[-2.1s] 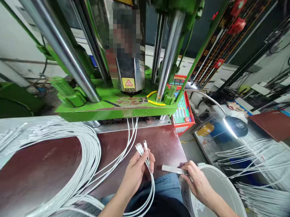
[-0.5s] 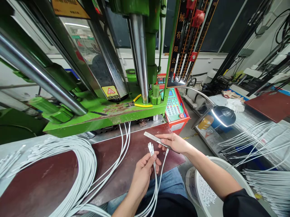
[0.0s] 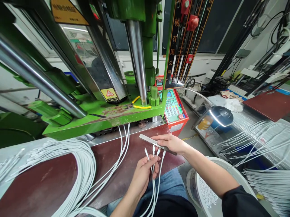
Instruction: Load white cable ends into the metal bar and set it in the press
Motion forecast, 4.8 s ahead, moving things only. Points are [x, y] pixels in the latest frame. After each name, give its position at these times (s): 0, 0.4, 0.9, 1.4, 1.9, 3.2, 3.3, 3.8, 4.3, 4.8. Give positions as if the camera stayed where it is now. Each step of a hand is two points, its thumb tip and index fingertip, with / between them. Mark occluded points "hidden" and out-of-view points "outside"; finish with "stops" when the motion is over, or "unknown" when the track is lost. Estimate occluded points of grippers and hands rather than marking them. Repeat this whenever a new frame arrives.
flat metal bar: [155, 143] [153, 144] [155, 142] [154, 142] [158, 142] [155, 142] [154, 142] [148, 142] [141, 147] [141, 148]
bunch of four white cables: [155, 187] [154, 188] [156, 186] [155, 186] [160, 184] [154, 182] [154, 182] [153, 176] [152, 171] [151, 161]
bunch of four white cables: [119, 161] [119, 161] [119, 161] [119, 161] [119, 161] [119, 161] [119, 161] [119, 161] [119, 161] [119, 152]
left hand: [158, 155]/[161, 160] [159, 155]/[160, 159] [155, 153]/[156, 158] [157, 156]/[156, 163] [152, 153]/[153, 155] [151, 155]/[149, 163] [151, 154]/[149, 162] [141, 153]/[139, 152] [125, 128]/[125, 129] [127, 125]/[130, 126]
right hand: [156, 142]/[150, 139] [155, 144]/[149, 139] [157, 141]/[152, 138] [157, 143]/[151, 140] [158, 151]/[153, 143] [154, 149]/[148, 141] [154, 150]/[148, 141] [153, 144]/[146, 140] [148, 146]/[145, 145] [138, 132]/[139, 131]

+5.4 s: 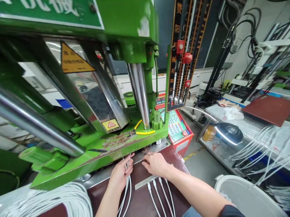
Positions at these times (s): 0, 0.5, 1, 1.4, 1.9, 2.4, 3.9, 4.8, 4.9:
bunch of four white cables: [127, 190] [130, 187] [132, 188] [131, 198] [130, 196] [138, 216] outside outside outside
flat metal bar: hidden hidden hidden hidden hidden hidden [148, 209] [173, 202] [173, 201]
white plastic sprue: hidden hidden hidden hidden hidden [128, 164] [159, 207] [236, 199] [243, 198]
left hand: [133, 155]/[134, 153] [132, 155]/[134, 153] [134, 157]/[136, 155] [136, 159]/[139, 159] [136, 159]/[139, 159] [139, 187]/[145, 183] [143, 201]/[149, 202] [160, 194]/[165, 199] [157, 195]/[163, 200]
right hand: [143, 163]/[143, 161] [143, 163]/[145, 162] [145, 164]/[145, 163] [142, 149]/[143, 146] unknown

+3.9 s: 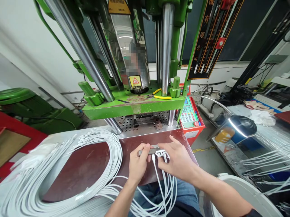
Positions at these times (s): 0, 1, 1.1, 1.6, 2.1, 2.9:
bunch of four white cables: [165, 193] [173, 201] [173, 199] [178, 199] [167, 172] hidden
flat metal bar: [152, 151] [173, 157] [173, 155] [177, 157] [168, 125] [151, 139]
white plastic sprue: [160, 153] [237, 175] [246, 178] hidden hidden hidden
left hand: [149, 145]/[153, 150] [163, 147]/[166, 153] [161, 146]/[164, 153] [170, 146]/[170, 154] [172, 183]/[181, 201] [141, 152]/[138, 151]

